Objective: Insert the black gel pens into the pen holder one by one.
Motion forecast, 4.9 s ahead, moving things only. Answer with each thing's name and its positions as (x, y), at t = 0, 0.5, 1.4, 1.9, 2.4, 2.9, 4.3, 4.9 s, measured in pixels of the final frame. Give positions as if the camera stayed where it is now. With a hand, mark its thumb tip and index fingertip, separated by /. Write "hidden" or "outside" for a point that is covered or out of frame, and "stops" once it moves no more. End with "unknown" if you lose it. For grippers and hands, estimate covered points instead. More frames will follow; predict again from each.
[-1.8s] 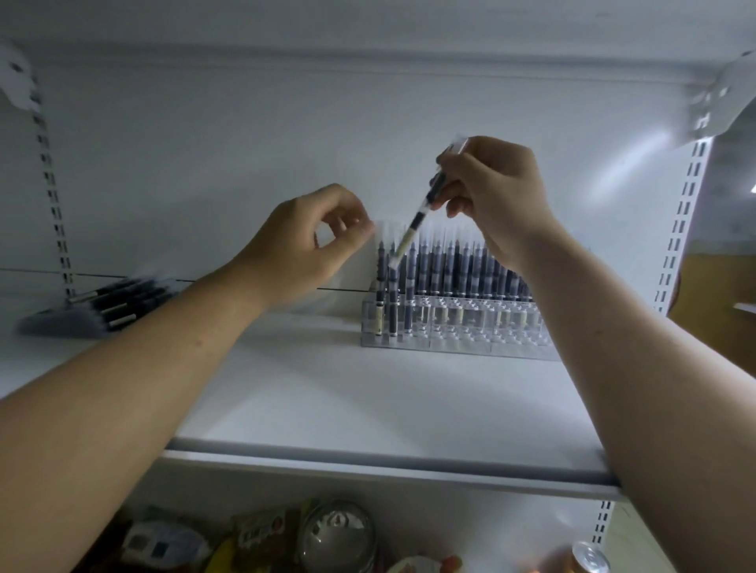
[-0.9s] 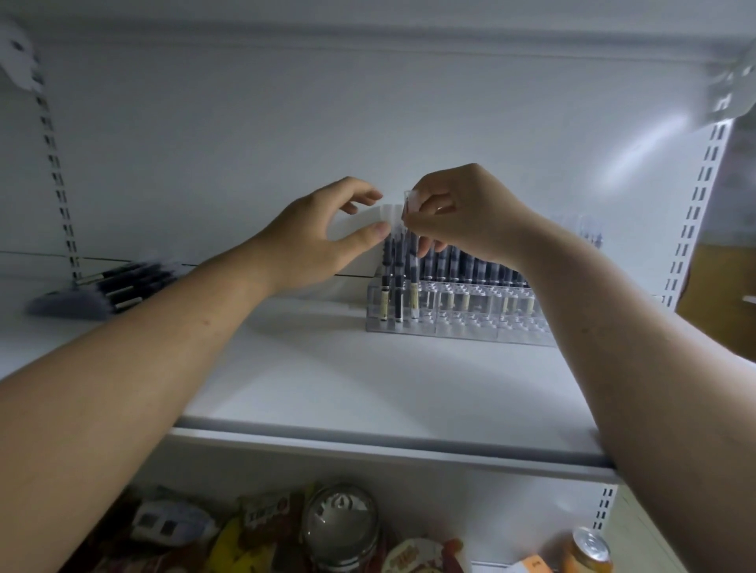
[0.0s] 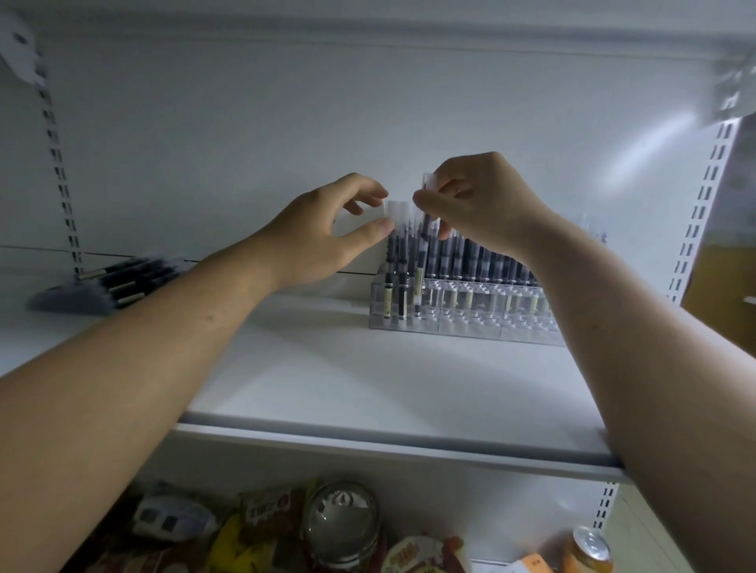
black gel pen: (424, 241) (419, 265) stops
bunch of black gel pens: (132, 276) (132, 276) (146, 278) (153, 279) (143, 283) (166, 286) (407, 152) (378, 176)
left hand: (383, 224)/(384, 201) (386, 226)/(384, 206) (212, 283)/(173, 241) (166, 311)/(123, 287) (165, 310)/(126, 280) (178, 303)/(141, 292) (394, 201)/(394, 207) (369, 220)/(373, 227)
right hand: (423, 196)/(433, 212) (415, 214)/(417, 223) (194, 195)/(215, 175) (222, 248)/(234, 249) (227, 251)/(238, 261) (232, 254)/(242, 266) (471, 77)/(452, 57) (417, 131)/(427, 116)

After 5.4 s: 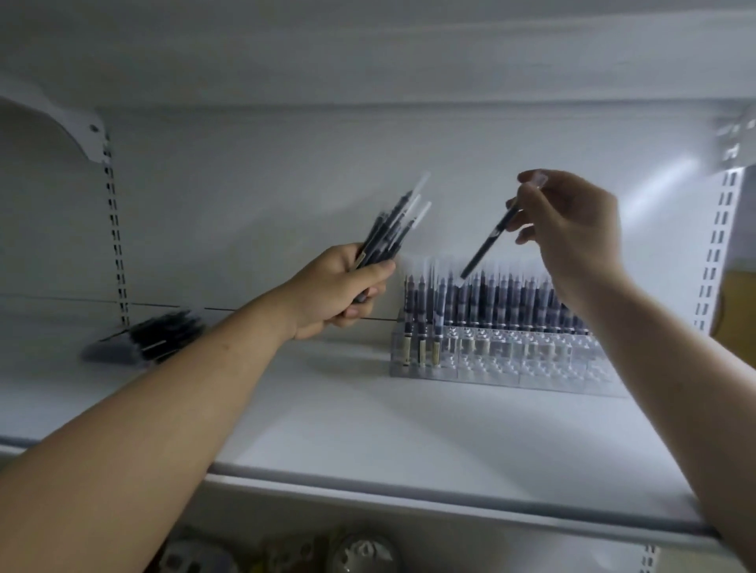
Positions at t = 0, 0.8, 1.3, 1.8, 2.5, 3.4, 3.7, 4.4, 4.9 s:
bunch of black gel pens: (380, 243) (387, 243) (389, 243) (393, 245) (398, 250) (407, 253) (395, 250) stops
black gel pen: (501, 228) (464, 284) (456, 303) (461, 303) (453, 315) (454, 319) (454, 319) hidden hidden
black gel pen: hidden hidden hidden hidden hidden (447, 256) (484, 260) (454, 306) (456, 313)
left hand: (390, 267)/(375, 275) (393, 264)/(377, 275) (395, 264)/(379, 277) (397, 267)/(383, 279) (402, 273)/(389, 284) (416, 277)/(417, 297) (407, 272)/(402, 287) stops
right hand: (525, 190)/(519, 185) (471, 238)/(462, 251) (457, 261)/(449, 267) (473, 268)/(472, 274) (458, 278)/(448, 285) (474, 224)/(469, 239) (502, 224)/(496, 236) (451, 279)/(459, 289) (456, 288)/(467, 298)

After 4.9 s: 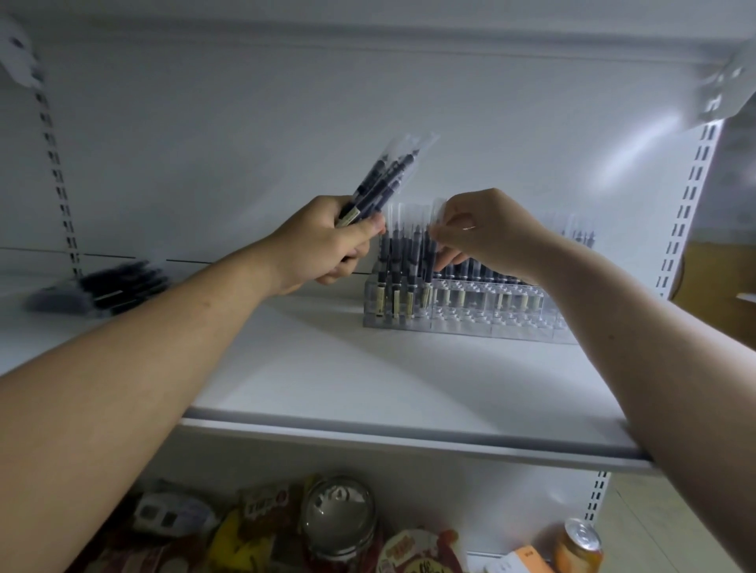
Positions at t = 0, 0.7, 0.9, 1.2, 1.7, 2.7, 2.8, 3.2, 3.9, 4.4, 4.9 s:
bunch of black gel pens: (372, 196) (384, 199) (386, 201) (377, 201) (375, 202) (372, 202) (372, 202) (372, 203) (379, 210) (371, 201) (369, 197)
black gel pen: hidden (401, 210) (406, 210) (463, 193) (439, 241) (428, 251) (428, 251) (429, 266) stops
black gel pen: hidden hidden hidden hidden hidden hidden hidden hidden (403, 199) (453, 168) (464, 221)
left hand: (380, 219)/(372, 231) (389, 225)/(389, 250) (392, 228)/(391, 252) (382, 231)/(386, 241) (382, 226)/(376, 242) (383, 223)/(374, 238) (383, 223)/(374, 238) (381, 225)/(376, 239) (385, 238)/(375, 252) (380, 227)/(374, 244) (373, 216)/(382, 236)
right hand: (431, 236)/(442, 247) (433, 183)/(428, 189) (438, 179)/(432, 190) (489, 145)/(478, 153) (455, 184)/(448, 194) (432, 207)/(427, 212) (433, 207)/(429, 212) (433, 219)/(430, 229) (430, 179)/(428, 177) (487, 134)/(484, 154) (470, 170)/(472, 185)

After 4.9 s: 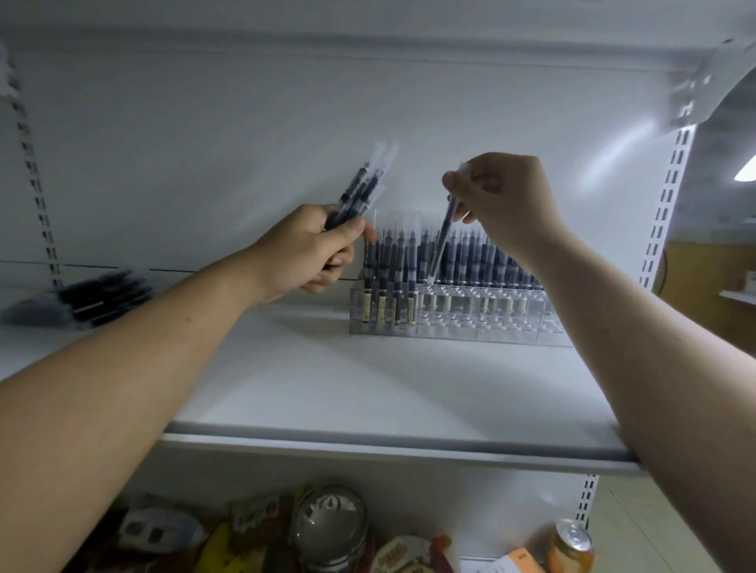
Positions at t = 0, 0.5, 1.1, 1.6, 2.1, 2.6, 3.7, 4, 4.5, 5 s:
bunch of black gel pens: (352, 204) (358, 203) (357, 199) (422, 145) (411, 169) (404, 185) (404, 189) (408, 196) (411, 197) (404, 199)
black gel pen: (446, 227) (430, 259) (429, 266) (429, 266) (429, 266) hidden hidden hidden hidden hidden
black gel pen: hidden hidden hidden hidden (427, 195) (461, 227) (429, 275) stops
black gel pen: hidden hidden hidden hidden hidden hidden hidden (435, 202) (445, 203) (456, 222)
left hand: (357, 223)/(367, 243) (362, 224)/(368, 245) (361, 220)/(371, 241) (428, 176)/(439, 188) (427, 192)/(440, 206) (409, 203)/(418, 237) (406, 209)/(411, 237) (412, 217)/(415, 248) (416, 218)/(420, 250) (411, 216)/(415, 234)
right hand: (452, 177)/(454, 191) (422, 218)/(431, 235) (431, 222)/(439, 220) (457, 151)/(450, 162) (450, 169)/(445, 179) (476, 195)/(470, 189) (432, 247)/(433, 245) (455, 226)/(448, 220) (470, 184)/(460, 197) (473, 192)/(470, 196)

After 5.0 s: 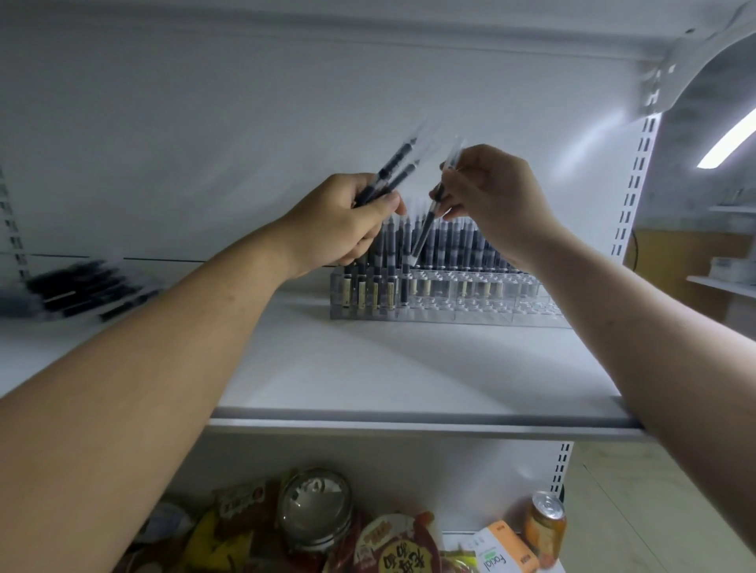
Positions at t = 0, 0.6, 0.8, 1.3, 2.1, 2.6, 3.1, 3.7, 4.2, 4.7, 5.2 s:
black gel pen: (433, 207) (410, 247) (405, 251) (408, 262) stops
black gel pen: hidden hidden hidden hidden (425, 183) (440, 218) (424, 242) (419, 256) (419, 256) hidden hidden
black gel pen: hidden hidden hidden hidden hidden hidden (407, 175) (408, 180) (449, 173) (440, 218) (424, 249)
black gel pen: hidden hidden hidden hidden hidden hidden (384, 170) (381, 168) (394, 192) (410, 200) (405, 196)
left hand: (389, 201)/(393, 218) (382, 195)/(391, 214) (384, 198)/(388, 213) (382, 192)/(387, 214) (395, 203)/(401, 235) (386, 189)/(389, 211) (386, 188)/(389, 211) (384, 191)/(395, 218) (395, 209)/(399, 235) (394, 212)/(395, 231) (397, 208)/(396, 226)
right hand: (450, 177)/(447, 181) (415, 219)/(416, 222) (410, 220)/(406, 221) (412, 236)/(418, 247) (448, 164)/(439, 173) (452, 185)/(455, 184) (425, 218)/(426, 214) (435, 197)/(433, 181) (481, 148)/(472, 150) (455, 172)/(440, 181) (432, 208)/(420, 214)

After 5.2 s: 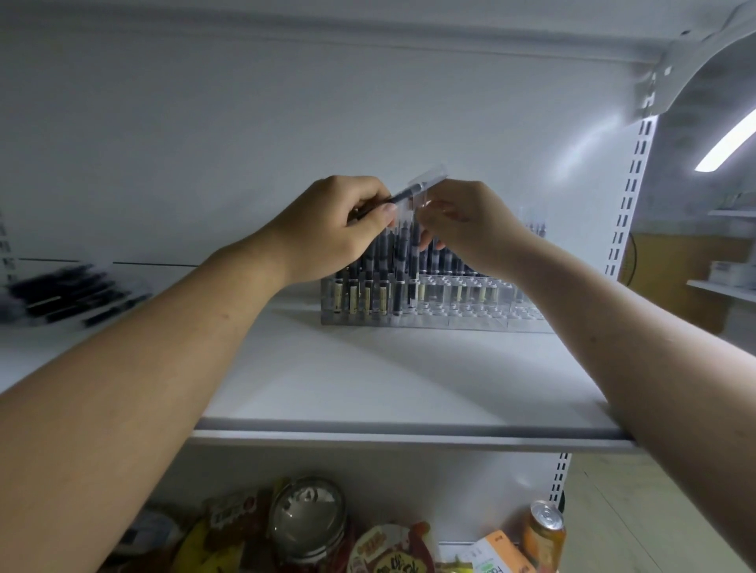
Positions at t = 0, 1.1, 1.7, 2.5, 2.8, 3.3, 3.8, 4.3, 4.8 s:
black gel pen: (396, 198) (400, 191) (425, 198) (421, 245) (418, 249) (415, 262) stops
left hand: (388, 211)/(387, 230) (387, 208)/(384, 230) (397, 203)/(388, 221) (398, 218)/(389, 167) (398, 218)/(389, 172) (399, 219)/(391, 179) (372, 187)/(362, 159) (125, 297)/(75, 284) (103, 313)/(54, 291)
right hand: (425, 212)/(411, 217) (439, 183)/(433, 163) (459, 155)/(447, 158) (431, 196)/(428, 177) (425, 203)/(423, 190) (419, 208)/(415, 204) (410, 162)/(403, 154) (137, 209)/(135, 209) (169, 241)/(167, 249)

